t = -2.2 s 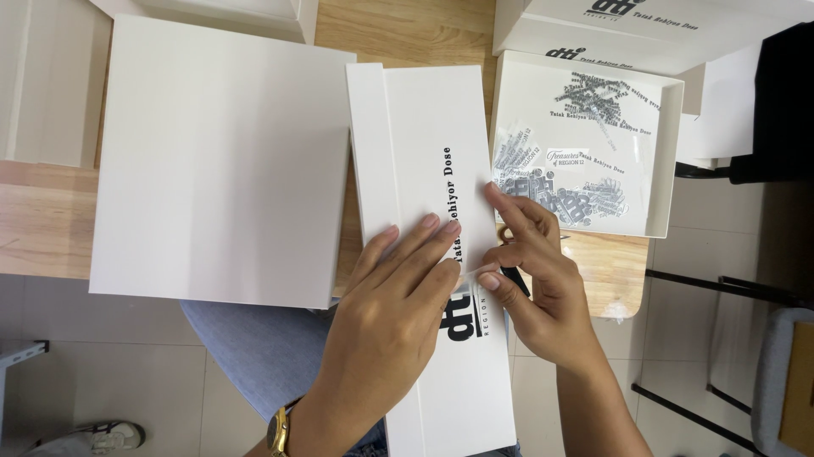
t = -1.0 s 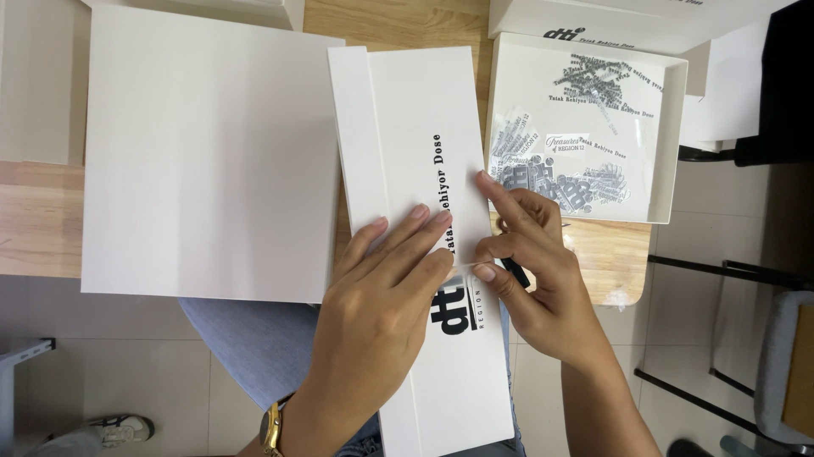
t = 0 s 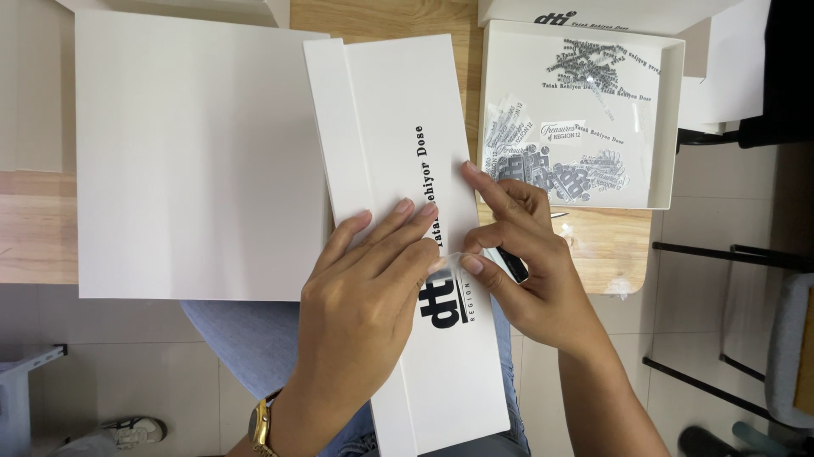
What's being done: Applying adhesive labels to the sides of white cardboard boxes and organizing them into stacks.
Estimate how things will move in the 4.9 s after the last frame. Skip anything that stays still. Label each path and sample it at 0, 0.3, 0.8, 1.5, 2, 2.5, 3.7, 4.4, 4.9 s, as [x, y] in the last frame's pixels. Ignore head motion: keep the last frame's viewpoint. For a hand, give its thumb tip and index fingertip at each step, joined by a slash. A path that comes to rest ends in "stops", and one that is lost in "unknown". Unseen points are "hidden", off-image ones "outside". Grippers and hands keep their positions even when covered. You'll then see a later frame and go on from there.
white cardboard box with dti logo: [410, 241] [407, 238] [404, 232] [401, 227] [400, 227] [400, 228] [406, 266] [399, 288] [395, 278]
clear label transfer film: [452, 260] [451, 256] [451, 253] [450, 254] [450, 252] [448, 251] [457, 280] [443, 283] [442, 277]
left hand: [422, 252]/[431, 262] [417, 249]/[428, 257] [416, 244]/[428, 250] [416, 240]/[428, 245] [414, 237]/[428, 245] [412, 237]/[427, 246] [402, 269]/[428, 274] [438, 326]/[408, 244] [431, 325]/[386, 232]
right hand: [465, 256]/[467, 260] [465, 251]/[466, 258] [463, 248]/[466, 257] [462, 246]/[465, 254] [462, 244]/[465, 254] [462, 241]/[463, 251] [465, 305]/[450, 269] [429, 289]/[427, 293] [430, 279]/[430, 291]

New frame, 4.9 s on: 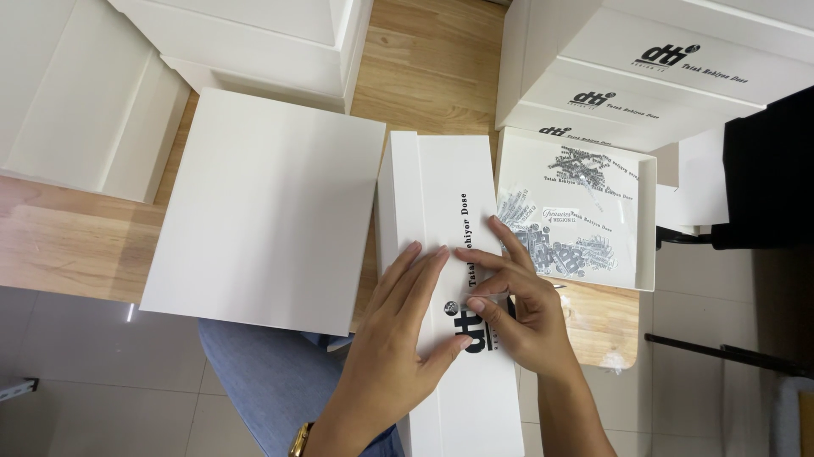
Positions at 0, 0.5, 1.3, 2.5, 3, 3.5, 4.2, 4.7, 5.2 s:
left hand: [468, 336]/[445, 254] [465, 334]/[442, 252] [464, 333]/[441, 253] [467, 334]/[444, 254] [465, 348]/[450, 264] [471, 348]/[458, 281] [463, 290]/[466, 290] [472, 316]/[464, 288] [468, 331]/[446, 276]
right hand: [470, 298]/[468, 308] [468, 296]/[468, 305] [467, 295]/[470, 305] [471, 295]/[475, 306] [479, 296]/[480, 305] [480, 293]/[480, 299] [485, 296]/[477, 275] [483, 295]/[474, 286] [481, 304]/[478, 301]

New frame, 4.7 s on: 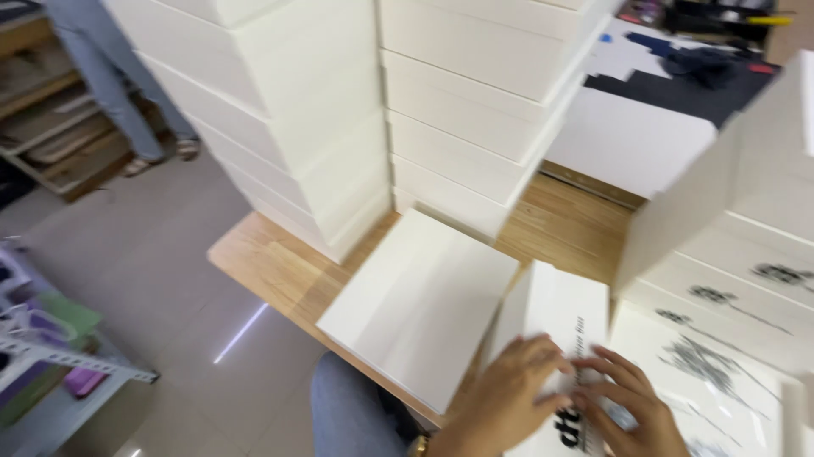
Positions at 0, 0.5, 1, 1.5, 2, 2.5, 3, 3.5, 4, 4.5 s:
white cardboard box with dti logo: [555, 374] [559, 386] [564, 381] [562, 370] [561, 393] [558, 381] [557, 384] [551, 376] stops
left hand: [571, 402]/[569, 376] [565, 416]/[556, 362] [572, 423]/[562, 372] [566, 404]/[561, 394] [567, 417]/[544, 335] [566, 412]/[536, 332] [565, 409]/[535, 331] [566, 401]/[534, 326] stops

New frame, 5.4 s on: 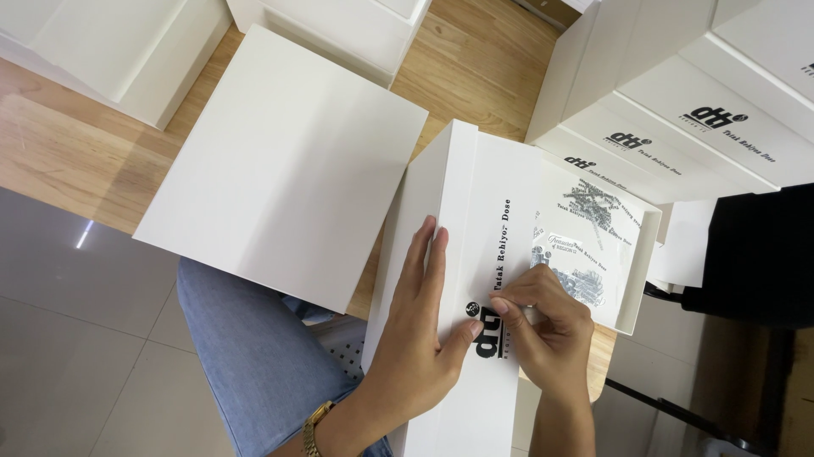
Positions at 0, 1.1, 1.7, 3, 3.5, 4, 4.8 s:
clear label transfer film: [491, 305] [486, 297] [484, 298] [482, 291] stops
right hand: [496, 297]/[495, 303] [493, 296]/[493, 296] [494, 295]/[491, 290] [492, 289]/[485, 282] stops

